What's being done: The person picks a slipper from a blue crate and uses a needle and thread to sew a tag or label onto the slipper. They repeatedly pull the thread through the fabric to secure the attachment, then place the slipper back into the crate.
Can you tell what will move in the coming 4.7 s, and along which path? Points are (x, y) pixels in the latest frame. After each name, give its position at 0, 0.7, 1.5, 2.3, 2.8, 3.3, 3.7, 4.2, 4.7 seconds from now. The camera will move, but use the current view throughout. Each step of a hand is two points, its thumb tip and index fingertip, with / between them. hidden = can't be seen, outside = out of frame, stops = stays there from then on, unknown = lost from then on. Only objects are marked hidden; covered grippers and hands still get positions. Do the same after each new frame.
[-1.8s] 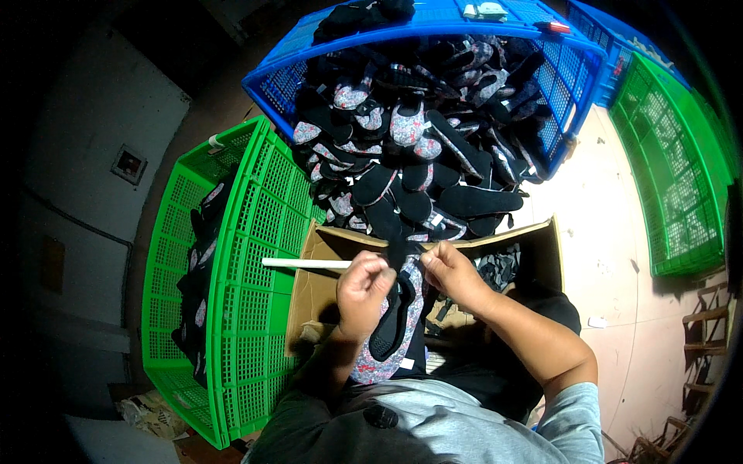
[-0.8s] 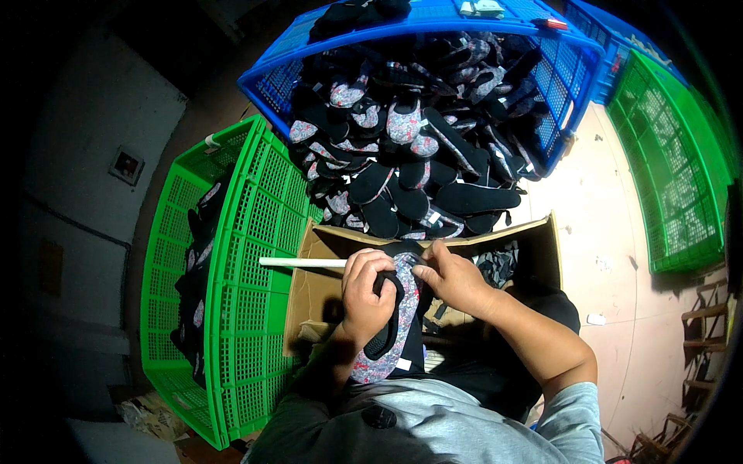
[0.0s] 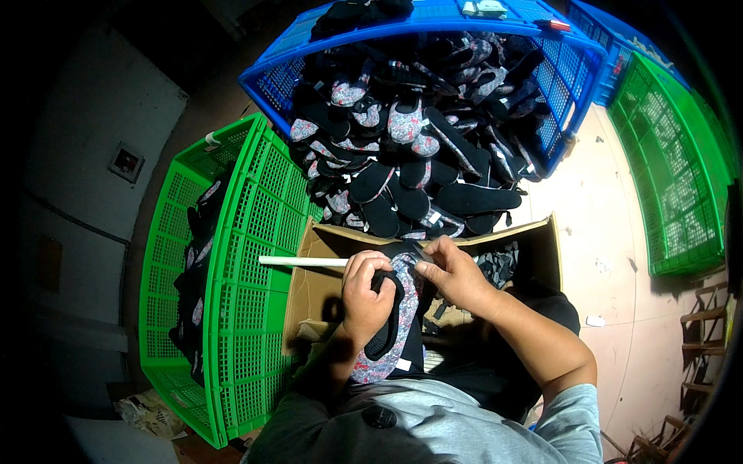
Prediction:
small black thread snips: (424, 255) (422, 272) (444, 273) (433, 278) (418, 275) (413, 280) stops
left hand: (384, 278)/(386, 269) (394, 279)/(394, 271) (388, 278)/(391, 270) (396, 284)/(410, 263) (388, 277)/(397, 255) stops
right hand: (417, 268)/(429, 256) (415, 282)/(417, 275) (445, 289)/(449, 280) (423, 292)/(435, 281) (413, 285)/(426, 273) (409, 291)/(419, 272) (409, 291)/(419, 270) (409, 291)/(420, 274) (408, 291)/(419, 276)

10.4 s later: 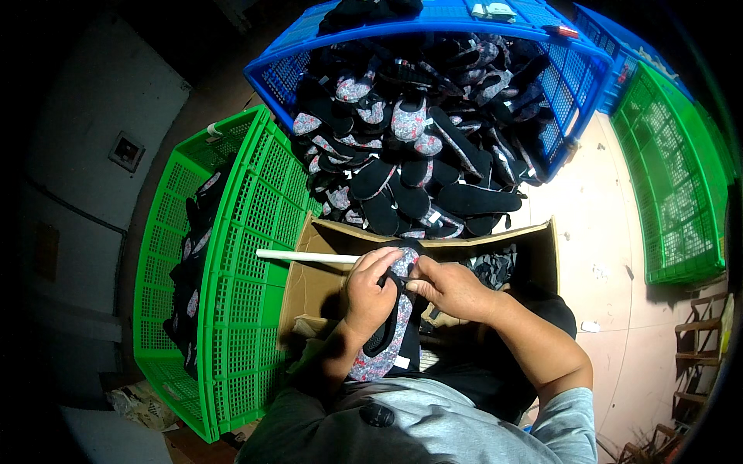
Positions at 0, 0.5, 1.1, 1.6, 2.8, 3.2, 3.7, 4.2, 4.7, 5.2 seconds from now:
small black thread snips: (412, 278) (412, 278) (413, 279) (413, 278) (416, 272) (416, 275) (420, 263) (433, 246) (437, 242) (427, 259)
left hand: (389, 273)/(399, 252) (389, 274)/(399, 253) (389, 274)/(399, 253) (390, 274)/(400, 253) (388, 274)/(388, 239) (389, 275)/(388, 238) (393, 275)/(391, 240) (398, 282)/(387, 238) (405, 283)/(384, 240) (410, 286)/(397, 244)
right hand: (411, 288)/(420, 277) (411, 287)/(420, 278) (411, 287)/(421, 278) (413, 286)/(422, 278) (415, 282)/(425, 272) (414, 286)/(422, 276) (418, 272)/(427, 268) (425, 259)/(434, 241) (422, 257)/(433, 231) (409, 281)/(417, 244)

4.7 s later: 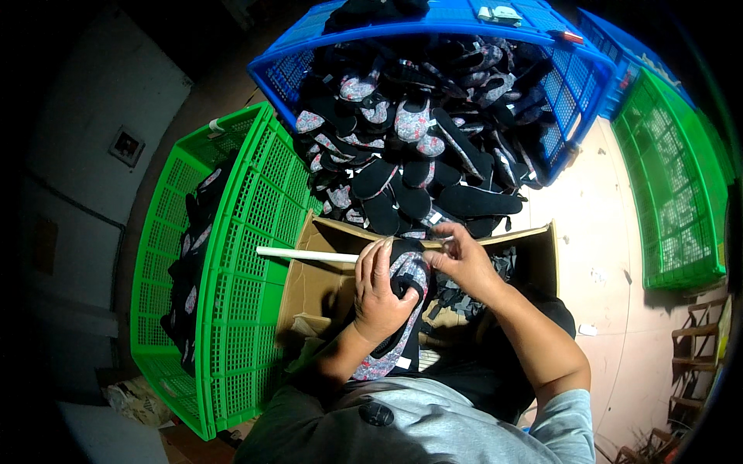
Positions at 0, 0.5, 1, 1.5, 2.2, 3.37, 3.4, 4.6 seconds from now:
small black thread snips: (439, 242) (429, 259) (430, 259) (432, 254) (431, 255) (431, 260) (431, 260) (419, 277)
left hand: (407, 282)/(387, 239) (412, 286)/(400, 244) (412, 285)/(401, 244) (408, 284)/(402, 254) (409, 284)/(402, 253) (391, 283)/(392, 276) (391, 283)/(392, 277) (404, 286)/(407, 282)
right hand: (424, 257)/(435, 231) (411, 280)/(419, 244) (414, 276)/(421, 246) (418, 269)/(424, 241) (418, 268)/(422, 249) (423, 270)/(429, 256) (424, 269)/(429, 257) (422, 286)/(432, 273)

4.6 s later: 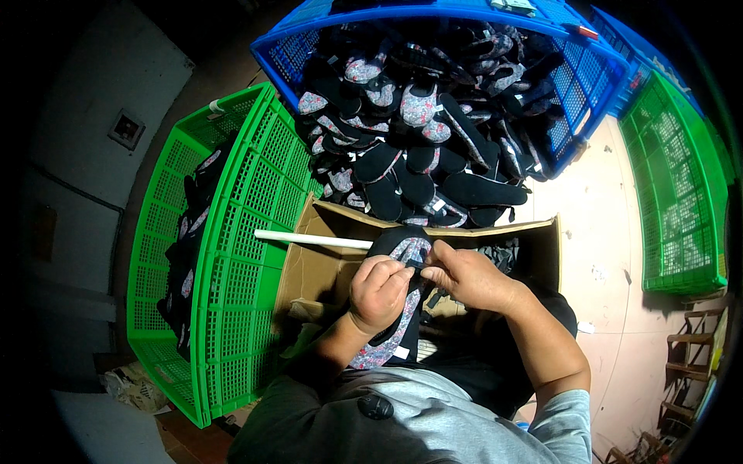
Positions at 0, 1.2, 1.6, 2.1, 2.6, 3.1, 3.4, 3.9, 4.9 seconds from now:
black and floral fabric slipper: (392, 306) (394, 305) (394, 305) (394, 305) (395, 305) (395, 305) (394, 307) (393, 308) (387, 332)
small black thread snips: (423, 266) (423, 266) (423, 266) (423, 266) (424, 266) (441, 239) (434, 256) (433, 254) hidden
left hand: (406, 275)/(410, 270) (411, 280)/(416, 274) (411, 281)/(416, 274) (410, 280)/(415, 273) (410, 280)/(416, 273) (411, 279)/(417, 273) (410, 277)/(404, 248) (394, 277)/(395, 242) (387, 309)/(390, 300)
right hand: (425, 275)/(436, 262) (424, 271)/(436, 268) (424, 271)/(434, 267) (424, 271)/(436, 267) (425, 271)/(437, 267) (440, 241)/(450, 247) (412, 278)/(431, 247) (425, 274)/(432, 238) (421, 311)/(408, 303)

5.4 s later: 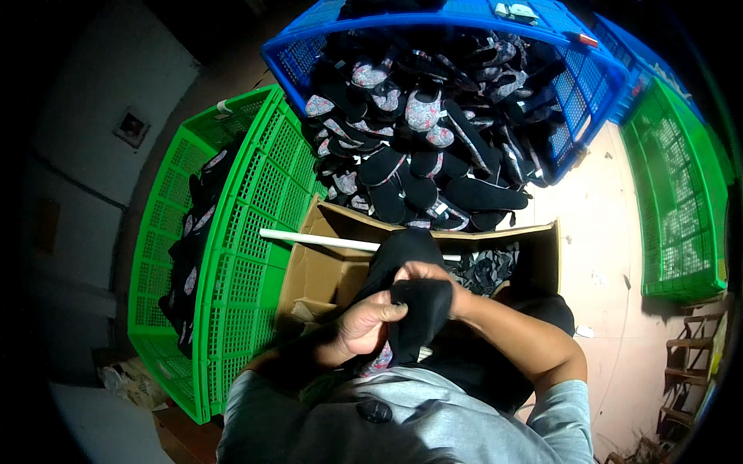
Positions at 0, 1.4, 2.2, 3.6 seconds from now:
black and floral fabric slipper: (409, 321) (399, 294) (393, 295) (443, 265)
small black thread snips: hidden (436, 248) (420, 265) (514, 193)
left hand: (400, 306)/(428, 296) (422, 287)/(413, 258) (371, 269)/(366, 260) (559, 74)/(577, 51)
right hand: (397, 288)/(397, 290) (427, 255)/(429, 254) (416, 274)/(421, 259) (501, 180)/(498, 176)

